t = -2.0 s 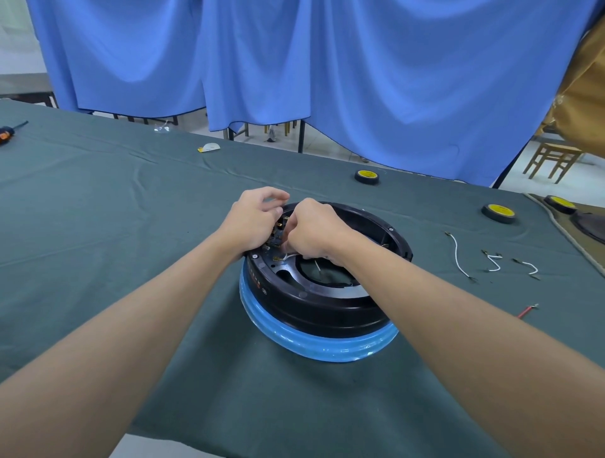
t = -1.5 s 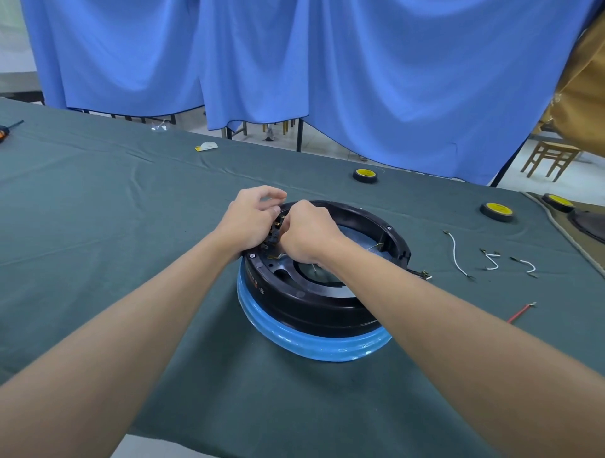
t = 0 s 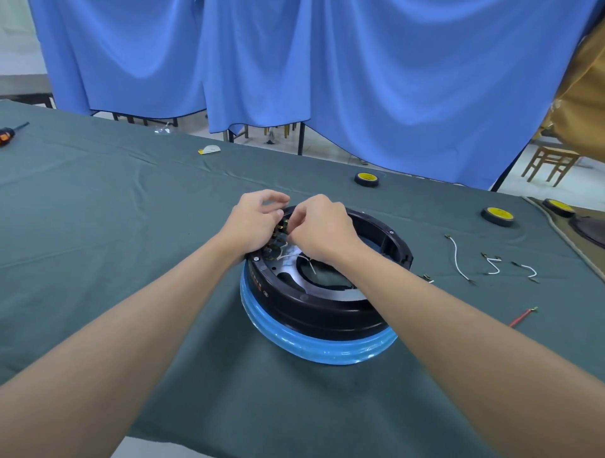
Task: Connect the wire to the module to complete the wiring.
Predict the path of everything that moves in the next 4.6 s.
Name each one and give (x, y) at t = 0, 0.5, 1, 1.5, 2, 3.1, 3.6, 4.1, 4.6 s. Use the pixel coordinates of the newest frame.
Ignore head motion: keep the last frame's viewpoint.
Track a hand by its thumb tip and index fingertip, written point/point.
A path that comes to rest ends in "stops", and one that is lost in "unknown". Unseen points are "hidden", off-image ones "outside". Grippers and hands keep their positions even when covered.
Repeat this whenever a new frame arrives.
long white lead wire: (307, 258) (318, 260) (329, 262) (340, 265) hidden (318, 266) (328, 263) (315, 240) (337, 257)
right hand: (293, 234)/(285, 233) (272, 258)/(274, 255) (270, 260)/(277, 262) (272, 262)/(278, 265) (274, 253)/(282, 255) (296, 238)/(301, 236) (302, 234)/(299, 234) (308, 231)/(306, 230) (320, 259)/(328, 263)

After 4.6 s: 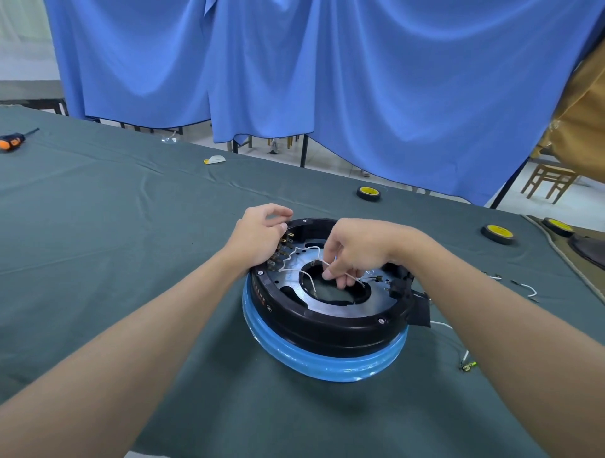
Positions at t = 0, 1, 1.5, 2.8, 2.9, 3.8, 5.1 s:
long white lead wire: (338, 271) (325, 261) (326, 266) (336, 270) stops
bent white wire with brass terminals: (440, 324) (440, 324) (440, 324) (452, 323) (459, 321) (482, 262) (324, 214)
left hand: (280, 225)/(293, 215) (279, 225)/(293, 214) (279, 226)/(292, 215) (332, 236)/(320, 225) (329, 234)/(319, 222) (338, 222)/(335, 219) (312, 202)/(304, 203)
right hand: (323, 273)/(330, 277) (320, 261)/(328, 270) (325, 257)/(331, 259) (432, 303)/(427, 305) (443, 300)/(436, 302) (440, 261)/(453, 246) (329, 201)/(324, 207)

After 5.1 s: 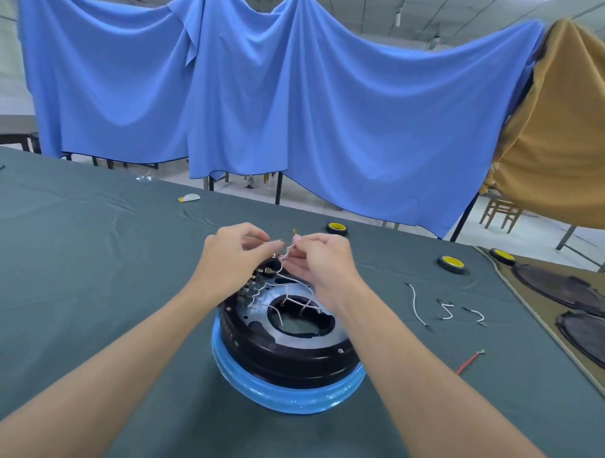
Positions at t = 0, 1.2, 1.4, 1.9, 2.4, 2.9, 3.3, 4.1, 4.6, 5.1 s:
bent white wire with brass terminals: (285, 254) (274, 289) (275, 290) (274, 289) (274, 291) (267, 290) (264, 300) (270, 303) (267, 304) (258, 304)
left hand: (278, 241)/(271, 242) (240, 270)/(257, 261) (241, 274)/(257, 263) (241, 274)/(258, 269) (245, 273)/(258, 278) (245, 276)/(260, 278) (242, 278)/(261, 272) (241, 276)/(260, 270) (244, 276)/(262, 272) (246, 273)/(260, 281)
right hand: (294, 240)/(290, 246) (274, 280)/(278, 277) (271, 280)/(274, 276) (267, 281)/(268, 275) (269, 284)/(270, 275) (270, 276)/(265, 279) (258, 284)/(259, 287) (268, 285)/(265, 289) (267, 282)/(271, 289) (268, 280)/(273, 286)

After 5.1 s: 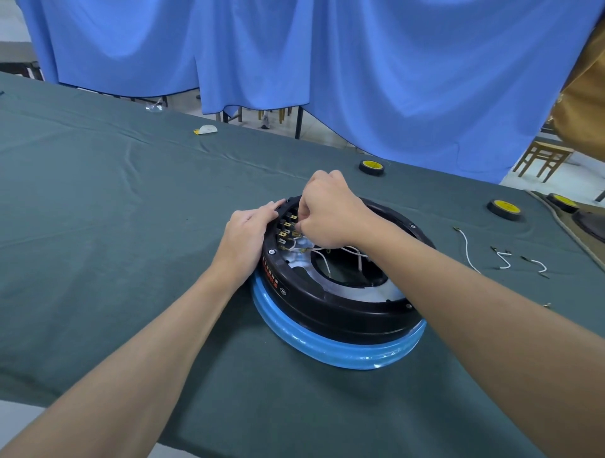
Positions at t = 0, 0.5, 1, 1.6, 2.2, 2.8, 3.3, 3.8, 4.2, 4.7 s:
bent white wire with brass terminals: (304, 244) (296, 244) (293, 247) (299, 246) (296, 248) (293, 246) (293, 250) (292, 249) hidden hidden
left hand: (285, 209)/(297, 219) (283, 209)/(295, 217) (274, 208)/(280, 236) (272, 207)/(248, 243) (277, 215)/(297, 219) (277, 216)/(291, 203) (273, 215)/(289, 234) (278, 217)/(296, 225) (278, 218)/(296, 233) (274, 219)/(287, 212)
right hand: (305, 219)/(312, 226) (308, 218)/(309, 219) (285, 231)/(290, 236) (291, 228)/(293, 233) (298, 226)/(300, 226) (295, 230)/(300, 234) (283, 248)/(291, 250) (288, 248)/(296, 254) (294, 239)/(298, 248) (287, 237)/(293, 245)

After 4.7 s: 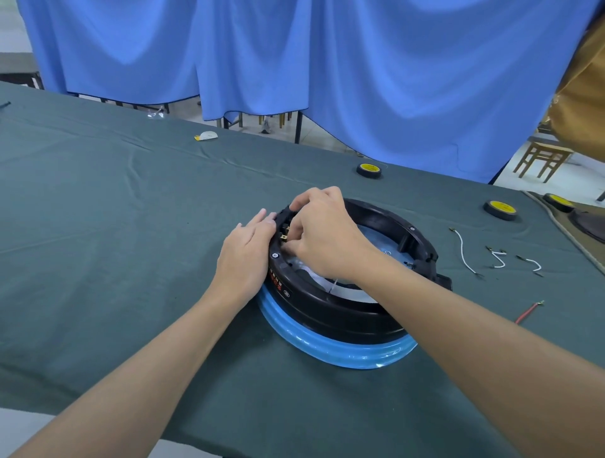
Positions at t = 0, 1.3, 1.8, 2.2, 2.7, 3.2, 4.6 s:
long curved white wire: (462, 252) (435, 254) (432, 263) stops
zigzag white wire: (497, 257) (497, 257) (497, 257) (480, 240) (419, 204) (361, 188) (327, 230)
left hand: (271, 222)/(285, 215) (353, 224)/(340, 201) (352, 223)/(343, 204) (352, 222)/(346, 209) (383, 189)/(394, 190) (357, 171)/(375, 169) (284, 218)/(292, 202)
right hand: (284, 238)/(290, 247) (450, 269)/(429, 260) (469, 258)/(483, 270) (479, 253)/(473, 249) (432, 222)/(425, 214) (355, 194)/(356, 189) (314, 222)/(311, 220)

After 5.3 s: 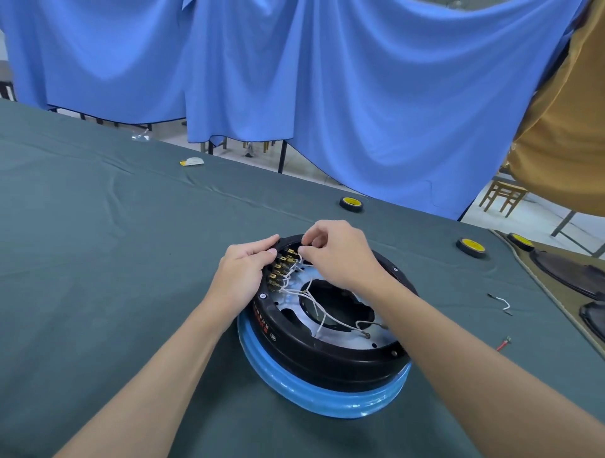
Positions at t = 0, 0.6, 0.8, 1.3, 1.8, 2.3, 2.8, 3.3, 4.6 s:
short hooked white wire: (504, 301) (504, 301) (504, 301) (504, 301) (504, 301) (504, 301) (483, 297) (462, 292) (349, 264)
right hand: (299, 246)/(301, 248) (289, 256)/(289, 264) (292, 253)/(291, 261) (288, 253)/(288, 260) (284, 252)/(287, 260) (457, 273)/(449, 276) (472, 294)/(478, 306) (473, 297)/(470, 307) (349, 258)/(345, 249)

